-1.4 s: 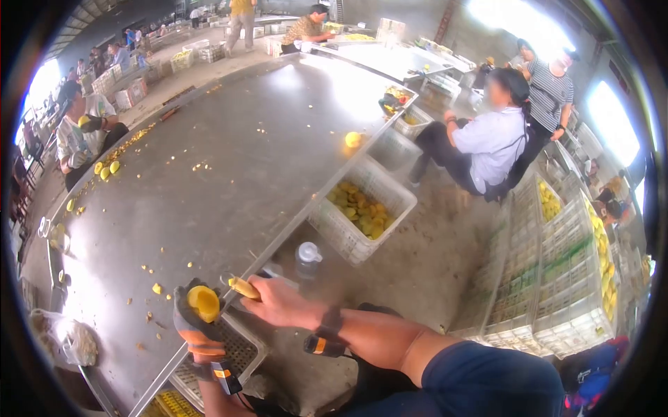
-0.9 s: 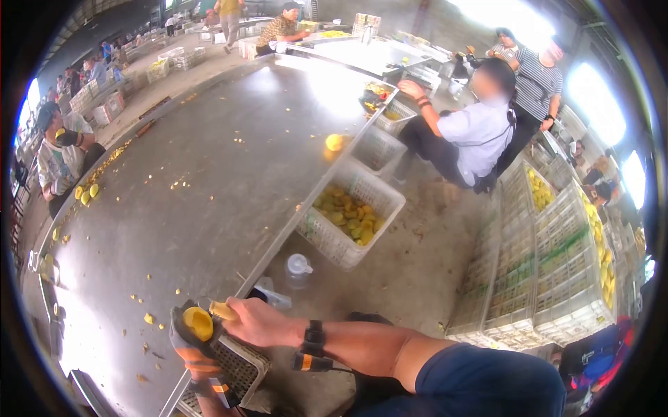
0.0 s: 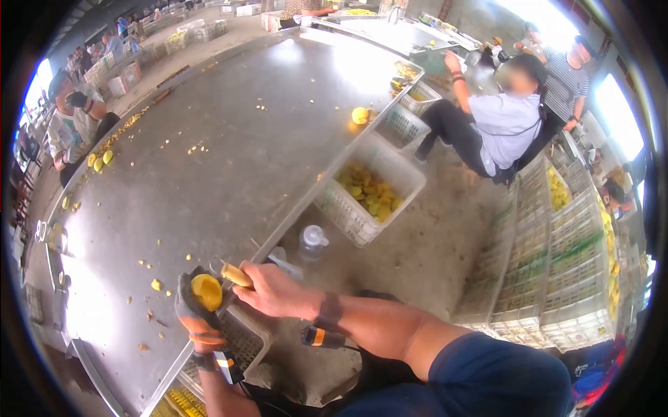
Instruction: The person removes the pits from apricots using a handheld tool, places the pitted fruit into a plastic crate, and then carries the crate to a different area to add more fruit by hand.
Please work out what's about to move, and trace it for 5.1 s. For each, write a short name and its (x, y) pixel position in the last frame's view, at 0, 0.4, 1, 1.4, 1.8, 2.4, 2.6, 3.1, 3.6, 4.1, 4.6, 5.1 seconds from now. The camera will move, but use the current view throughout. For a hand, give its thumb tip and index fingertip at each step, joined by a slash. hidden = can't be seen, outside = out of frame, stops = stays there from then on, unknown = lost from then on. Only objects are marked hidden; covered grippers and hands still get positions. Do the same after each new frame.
yellow apricot half: (207, 292) (210, 300) (204, 300) (204, 300) (202, 303) (203, 301) (201, 303) (204, 304) (195, 303) (201, 302) (203, 303) (209, 304)
wooden-handled pitting tool: (236, 275) (242, 284) (240, 296) (238, 311) (236, 312) (235, 316) (235, 315) (232, 326) (237, 336) (235, 325) (235, 316) (233, 322)
left hand: (184, 279)/(197, 270) (187, 288)/(200, 279) (202, 292)/(195, 280) (200, 294)/(195, 279) (201, 297)/(193, 279) (194, 296)/(192, 279) (190, 297)/(190, 279) (190, 297)/(192, 282) (183, 297)/(181, 280) (187, 296)/(189, 277) (202, 297)/(189, 279) (192, 300)/(197, 278)
right hand: (237, 288)/(246, 280) (244, 298)/(250, 286) (241, 312)/(249, 302) (238, 325)/(247, 314) (235, 327)/(244, 318) (241, 329)/(243, 317) (238, 329)/(241, 317) (234, 342)/(237, 339) (238, 350)/(244, 350) (236, 340)/(241, 336) (236, 331)/(245, 324) (230, 333)/(239, 338)

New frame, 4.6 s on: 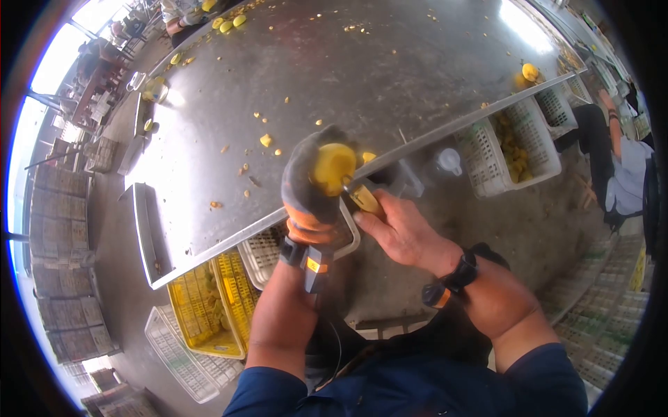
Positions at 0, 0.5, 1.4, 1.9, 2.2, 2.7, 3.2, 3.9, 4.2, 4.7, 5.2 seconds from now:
wooden-handled pitting tool: (363, 198) (358, 204) (363, 203) (362, 206) (362, 207) (361, 207) (362, 208) (361, 207) stops
left hand: (338, 160)/(331, 135) (326, 158)/(342, 138) (337, 166)/(340, 149) (304, 153)/(346, 140) (303, 154)/(345, 142) (320, 168)/(343, 148) (313, 159)/(342, 146) (321, 158)/(338, 139) (311, 153)/(346, 141) (351, 166)/(345, 145) (310, 152)/(339, 141)
right hand: (357, 215)/(367, 212) (351, 215)/(353, 226) (354, 212)/(357, 228) (358, 210)/(361, 230) (358, 212)/(361, 232) (352, 216)/(350, 230) (353, 222)/(367, 219) (357, 209)/(360, 232) (360, 208)/(359, 238) (352, 218)/(351, 239) (351, 223)/(357, 210)

